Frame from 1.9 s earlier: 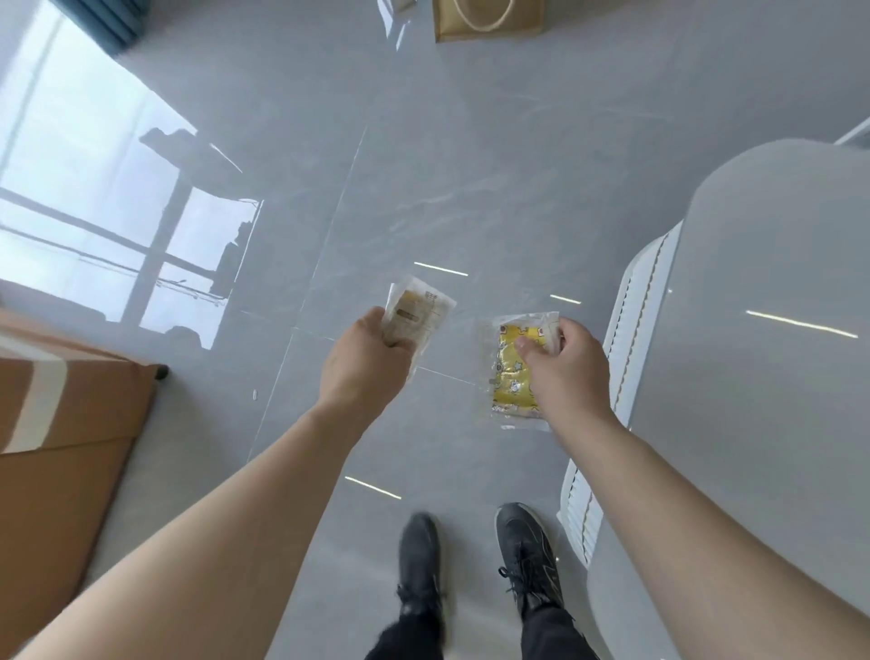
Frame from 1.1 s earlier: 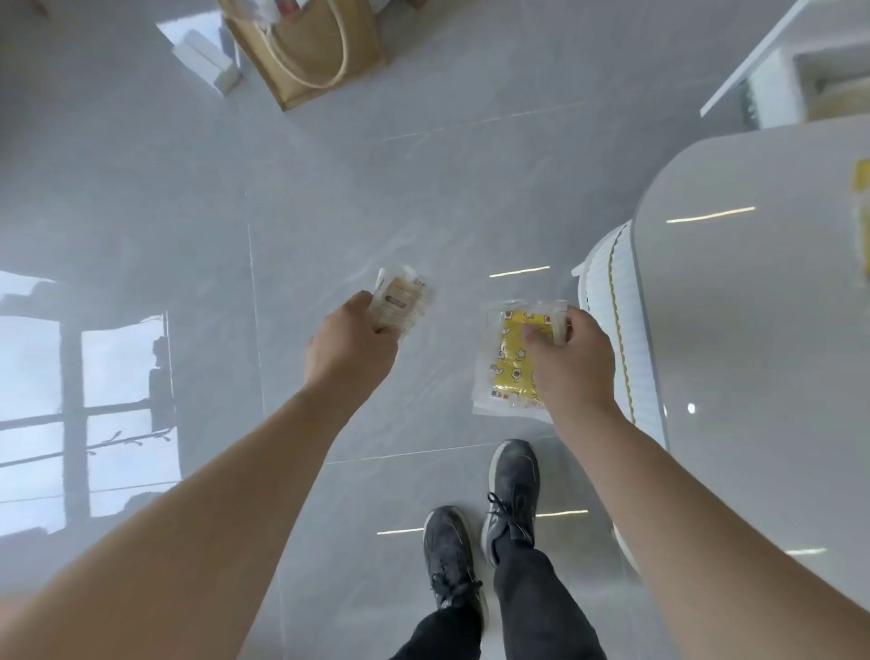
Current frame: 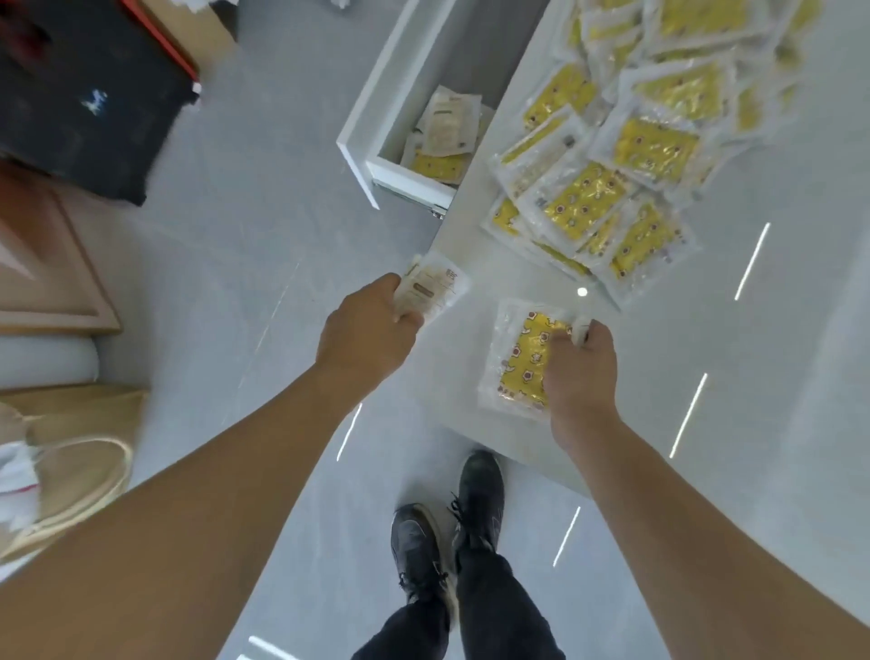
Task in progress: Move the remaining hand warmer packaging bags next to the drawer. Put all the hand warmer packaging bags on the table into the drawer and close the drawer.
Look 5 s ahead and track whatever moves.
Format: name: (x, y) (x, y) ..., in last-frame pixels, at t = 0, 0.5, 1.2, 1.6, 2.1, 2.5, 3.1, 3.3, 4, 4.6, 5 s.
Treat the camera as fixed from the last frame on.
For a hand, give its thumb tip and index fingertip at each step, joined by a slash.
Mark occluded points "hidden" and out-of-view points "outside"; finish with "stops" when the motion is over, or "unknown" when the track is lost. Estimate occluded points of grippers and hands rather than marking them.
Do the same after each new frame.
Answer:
bunch of white-backed hand warmer packets: (430, 287) (485, 213) (566, 206) (535, 168) (536, 107) (517, 50) (487, 82) (491, 85) (501, 97) (486, 91) (471, 67)
bunch of yellow hand warmer packets: (527, 358) (540, 301) (531, 306) (486, 256) (466, 185) (469, 93) (444, 127) (449, 135) (475, 172) (475, 158) (473, 144)
left hand: (410, 311)/(404, 310) (473, 225)/(475, 213) (543, 208)/(536, 198) (514, 167)/(522, 164) (523, 104)/(533, 103) (508, 48)/(523, 42) (482, 70)/(497, 89) (483, 79)/(495, 82) (489, 104)/(504, 118) (506, 97)/(528, 108) (493, 95)/(520, 107)
right hand: (566, 335)/(562, 329) (583, 297)/(581, 286) (564, 328)/(566, 316) (508, 283)/(507, 272) (475, 205)/(474, 189) (492, 112)/(488, 83) (473, 117)/(480, 112) (473, 131)/(471, 112) (499, 158)/(516, 160) (491, 146)/(495, 159) (483, 129)/(493, 145)

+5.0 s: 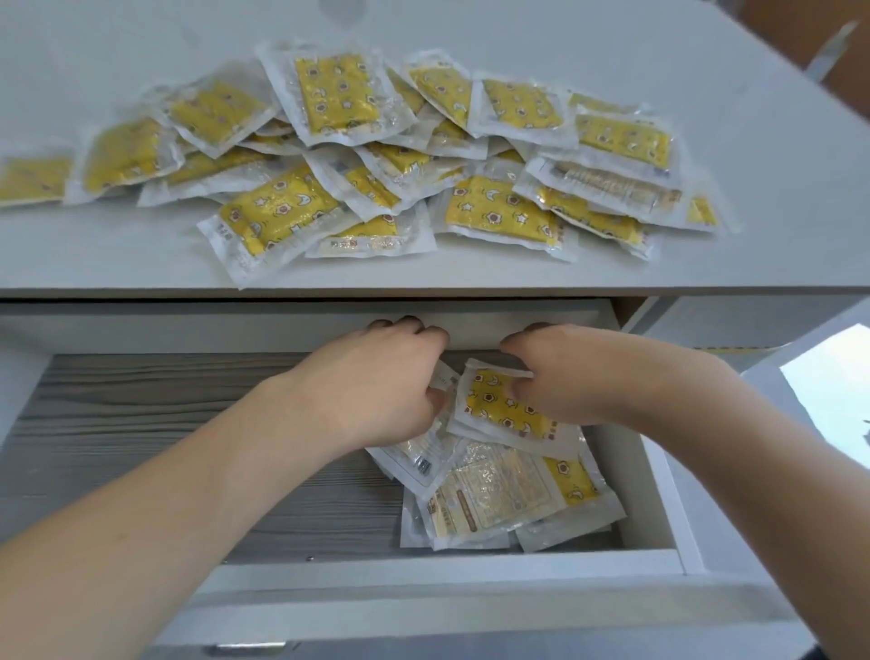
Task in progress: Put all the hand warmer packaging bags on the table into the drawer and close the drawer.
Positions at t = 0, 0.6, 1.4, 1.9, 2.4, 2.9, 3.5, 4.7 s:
yellow hand warmer packet: (503, 212) (503, 212) (503, 212) (520, 255) (537, 248) (568, 260) (557, 294) (363, 395)
bunch of yellow hand warmer packets: (623, 140) (623, 140) (623, 140) (623, 140) (621, 158) (639, 144) (584, 161) (454, 422)
left hand: (454, 379)/(446, 340) (504, 215)/(520, 206) (534, 243)/(525, 181) (526, 299)/(493, 221) (512, 261)/(534, 204) (564, 269)/(552, 221) (513, 296)/(542, 234) (352, 446)/(360, 388)
right hand: (508, 378)/(506, 365) (602, 176)/(588, 206) (594, 225)/(584, 193) (583, 215)/(582, 191) (609, 204)/(642, 159) (641, 181)/(644, 148) (634, 172)/(631, 175) (454, 449)/(425, 408)

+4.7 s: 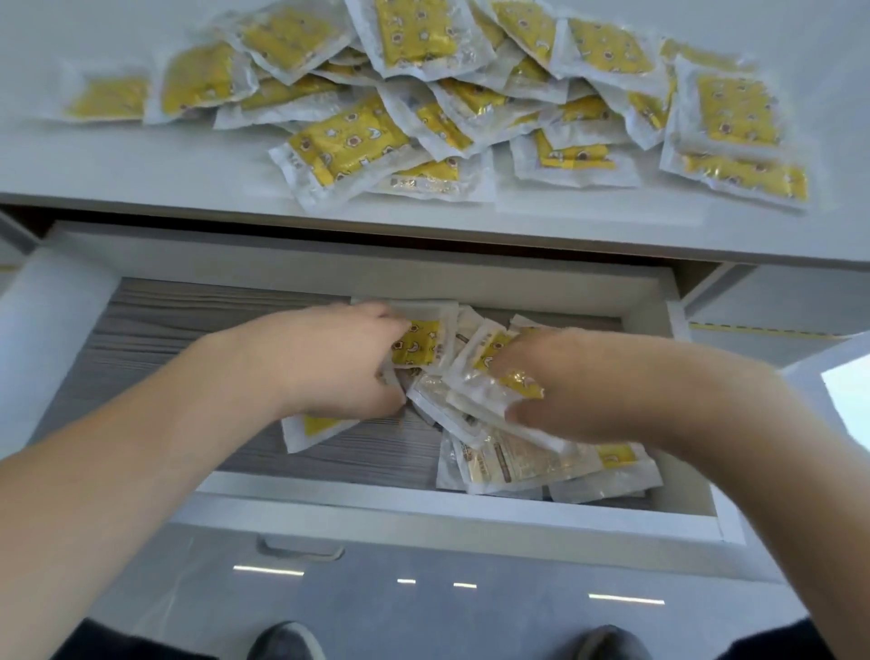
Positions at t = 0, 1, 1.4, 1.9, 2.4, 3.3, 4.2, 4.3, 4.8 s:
bunch of yellow hand warmer packets: (500, 374) (521, 370) (521, 370) (521, 370) (521, 370) (521, 370) (521, 370) (521, 370) hidden
bunch of yellow hand warmer packets: (348, 143) (348, 143) (379, 148) (315, 52) (332, 74) (373, 141) (386, 290) (385, 347) (369, 342)
bunch of yellow hand warmer packets: (415, 27) (415, 27) (408, 56) (420, 81) (445, 74) (449, 79) (460, 146) (455, 176) (466, 281)
left hand: (402, 386)/(410, 334) (401, 175)/(349, 155) (335, 171)/(354, 134) (296, 87)/(296, 46) (351, 101)/(310, 44) (350, 167)/(352, 92) (357, 299)/(390, 239) (357, 344)/(420, 300) (327, 333)/(354, 331)
right hand: (503, 397)/(474, 357) (441, 102)/(452, 31) (419, 117)/(425, 41) (412, 128)/(436, 88) (430, 81)/(465, 68) (479, 101)/(476, 70) (455, 170)/(448, 143) (451, 192)/(445, 166) (526, 308)/(467, 285)

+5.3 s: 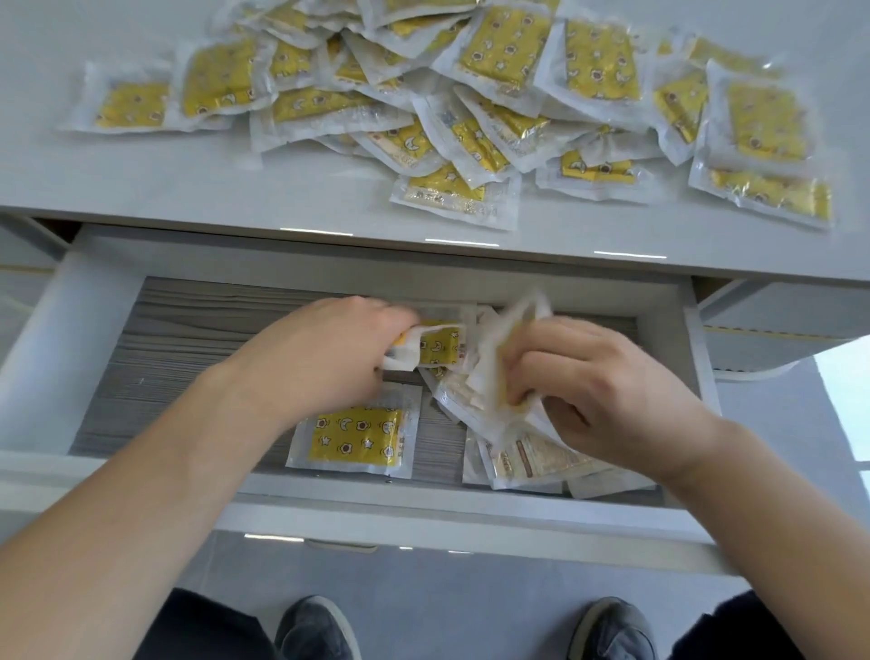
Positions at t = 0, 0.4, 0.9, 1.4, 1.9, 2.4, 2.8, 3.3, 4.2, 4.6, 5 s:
bunch of yellow hand warmer packets: (404, 346) (437, 336) (511, 400) stops
bunch of yellow hand warmer packets: (506, 370) (501, 382) (568, 360) (568, 360) (568, 360) (568, 360) (568, 360) (568, 360) (568, 360) (568, 360) hidden
bunch of yellow hand warmer packets: (601, 60) (601, 60) (601, 60) (601, 60) (612, 76) (621, 163) (611, 239) (621, 287) (660, 223) (630, 271) (630, 308)
yellow hand warmer packet with white back: (765, 121) (765, 121) (765, 121) (765, 121) (742, 136) (722, 138) (737, 134) (740, 138) (744, 140) (749, 141) (768, 142)
left hand: (369, 357)/(419, 335) (408, 368)/(450, 290) (550, 304)/(586, 292) (646, 163)/(660, 94) (640, 170)/(617, 98) (655, 191)/(604, 125) (593, 276)/(616, 188) (574, 305)/(626, 237) (629, 245)/(633, 185) (580, 294)/(612, 202) (569, 285)/(619, 238)
right hand: (556, 370)/(517, 390) (554, 373)/(491, 312) (609, 373)/(586, 336) (760, 173)/(783, 132) (700, 182)/(756, 123) (702, 187)/(739, 123) (763, 173)/(767, 134) (760, 163)/(765, 135) (754, 170)/(766, 138) (758, 167)/(766, 138) (769, 167)/(787, 142)

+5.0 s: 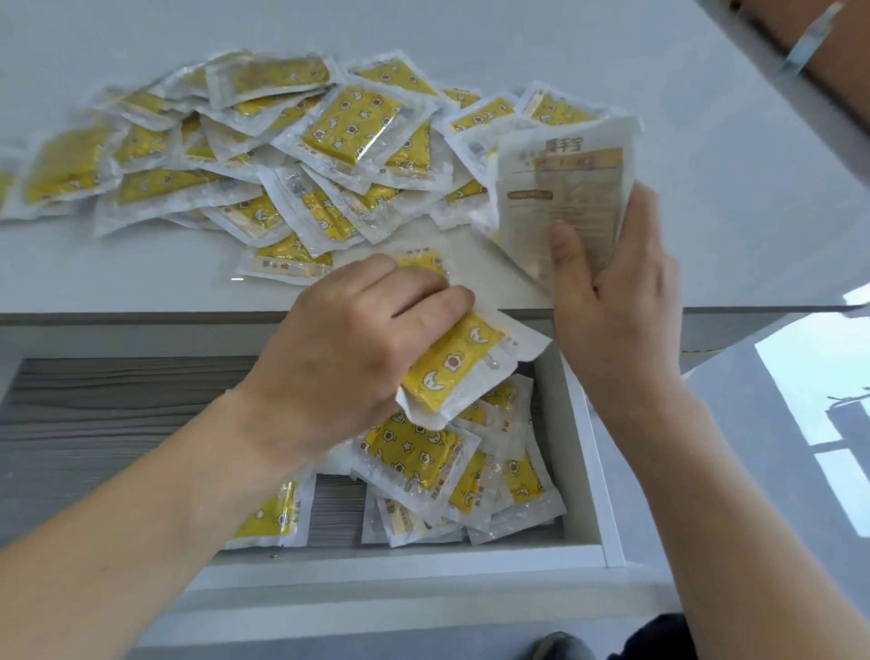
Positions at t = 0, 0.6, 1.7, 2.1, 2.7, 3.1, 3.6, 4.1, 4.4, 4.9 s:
bunch of yellow hand warmer packets: (455, 361) (322, 417) (374, 403) stops
yellow hand warmer packet with white back: (564, 197) (433, 438) (436, 447) stops
yellow hand warmer packet: hidden (533, 264) (596, 259) (595, 182) (568, 143) (592, 161) (604, 163) (604, 167) (606, 168) (557, 203)
bunch of yellow hand warmer packets: hidden (528, 159) (528, 159) (530, 189) (517, 213) (515, 225) (553, 195) (536, 230) (538, 213) (418, 251)
left hand: (416, 338)/(453, 292) (334, 434)/(314, 426) (440, 223)/(522, 148) (465, 230)/(498, 214) (530, 244)/(490, 198) (488, 246)/(487, 193) (534, 212)/(526, 173) (527, 247)/(514, 200) (497, 215)/(503, 172) (424, 289)/(440, 270)
right hand: (563, 221)/(580, 196) (434, 401)/(461, 409) (589, 275)/(577, 239) (609, 221)/(624, 147) (563, 167)/(582, 147) (568, 177)/(619, 160) (583, 170)/(646, 166) (580, 178)/(642, 169) (576, 180)/(644, 170) (521, 221)/(578, 196)

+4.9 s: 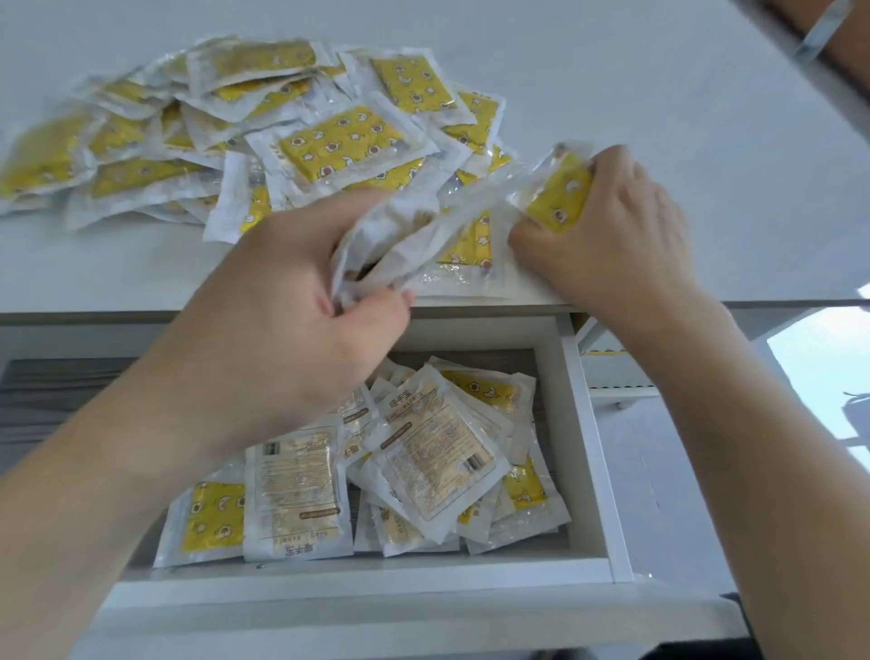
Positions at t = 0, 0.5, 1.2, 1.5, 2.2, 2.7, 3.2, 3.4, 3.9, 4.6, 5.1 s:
yellow hand warmer packet: (560, 191) (412, 355) (373, 471) stops
bunch of yellow hand warmer packets: (401, 242) (312, 376) (284, 413) (284, 413) (284, 413) (284, 413) (284, 413) (284, 413) (284, 413) hidden hidden
bunch of yellow hand warmer packets: hidden hidden (234, 268) (234, 268) (259, 250) (270, 279) (296, 298) (299, 298) (234, 331) (271, 387) (247, 452)
bunch of yellow hand warmer packets: hidden hidden (410, 255) (410, 255) (409, 282) (391, 280) (383, 285) (397, 279) (422, 294) (420, 288) (329, 447)
left hand: (409, 285)/(428, 264) (296, 389)/(332, 344) (232, 331)/(261, 341) (245, 302)/(249, 255) (282, 283)/(252, 243) (304, 310)/(266, 295) (261, 332)/(274, 266) (240, 331)/(278, 266) (307, 306)/(213, 351) (324, 330)/(272, 341) (317, 397)/(283, 394)
right hand: (521, 211)/(583, 183) (376, 392)/(450, 336) (316, 327)/(351, 324) (350, 312)/(421, 196) (377, 303)/(446, 204) (383, 308)/(441, 273) (393, 305)/(417, 254) (406, 314)/(428, 257) (451, 309)/(432, 245) (501, 279)/(442, 244) (355, 347)/(410, 379)

